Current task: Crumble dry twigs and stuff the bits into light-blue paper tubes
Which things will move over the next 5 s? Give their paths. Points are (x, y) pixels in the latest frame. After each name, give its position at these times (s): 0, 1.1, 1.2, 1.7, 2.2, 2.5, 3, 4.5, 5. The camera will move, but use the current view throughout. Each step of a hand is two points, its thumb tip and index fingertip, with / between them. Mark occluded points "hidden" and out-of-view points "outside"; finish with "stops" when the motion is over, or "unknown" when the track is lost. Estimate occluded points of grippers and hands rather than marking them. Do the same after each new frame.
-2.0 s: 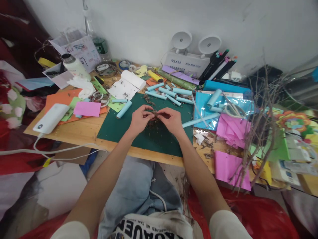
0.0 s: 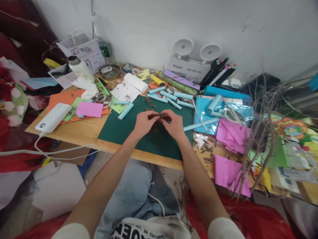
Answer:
left hand: (158, 117)/(159, 116) (155, 117)/(157, 118) (153, 116)/(156, 118) (156, 118)/(159, 117) (155, 117)/(155, 120) (149, 105)/(151, 103) (153, 110)/(155, 110) (156, 114)/(155, 114) (154, 115)/(157, 113)
right hand: (161, 119)/(159, 115) (161, 119)/(158, 118) (162, 118)/(160, 117) (160, 118)/(161, 117) (162, 119)/(160, 118) (163, 114)/(162, 121) (167, 116)/(162, 114) (161, 115)/(160, 114) (161, 115)/(161, 112)

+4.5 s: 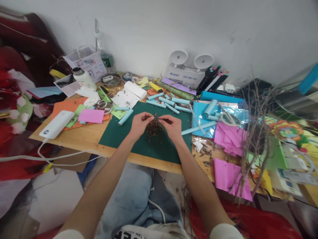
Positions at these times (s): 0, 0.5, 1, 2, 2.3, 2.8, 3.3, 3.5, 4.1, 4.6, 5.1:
left hand: (156, 119)/(154, 119) (154, 120)/(156, 118) (156, 120)/(158, 121) (153, 122)/(155, 120) (152, 121)/(154, 119) (155, 120)/(157, 119) (151, 130)/(153, 124) (149, 124)/(151, 122) (152, 126)/(151, 118) (151, 120)/(152, 116) (154, 119)/(155, 117)
right hand: (160, 120)/(159, 119) (160, 120)/(160, 117) (159, 121)/(157, 119) (159, 122)/(157, 119) (162, 123)/(157, 121) (161, 122)/(158, 121) (158, 127)/(155, 124) (162, 123)/(157, 120) (170, 121)/(163, 118) (160, 114)/(155, 112) (158, 118)/(157, 119)

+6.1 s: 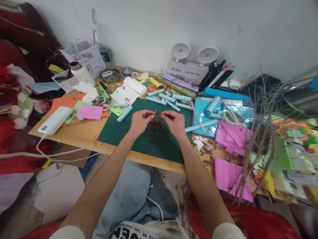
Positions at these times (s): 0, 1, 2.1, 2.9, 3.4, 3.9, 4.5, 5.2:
left hand: (155, 116)/(155, 115) (157, 117)/(157, 116) (158, 117)/(159, 116) (154, 117)/(154, 119) (156, 120)/(157, 118) (151, 122)/(155, 118) (150, 123)/(153, 124) (155, 119)/(154, 119)

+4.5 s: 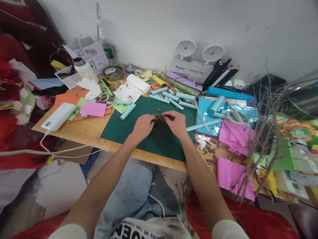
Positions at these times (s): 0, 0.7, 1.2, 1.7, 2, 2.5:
left hand: (154, 121)/(156, 122) (159, 118)/(157, 117) (155, 118)/(157, 116) (149, 118)/(155, 117) (156, 127)/(157, 119) (154, 125)/(157, 116)
right hand: (165, 117)/(161, 116) (163, 116)/(163, 114) (164, 117)/(160, 115) (165, 119)/(160, 114) (168, 114)/(159, 111) (172, 116)/(166, 114)

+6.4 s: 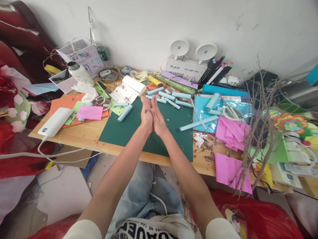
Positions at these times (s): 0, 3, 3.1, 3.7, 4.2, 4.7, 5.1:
clump of dry brown twig bits: (152, 112) hidden hidden hidden (156, 120) (156, 118) (158, 117)
right hand: (154, 107)/(154, 93) (166, 94)/(173, 77) (167, 96)/(172, 80) unknown

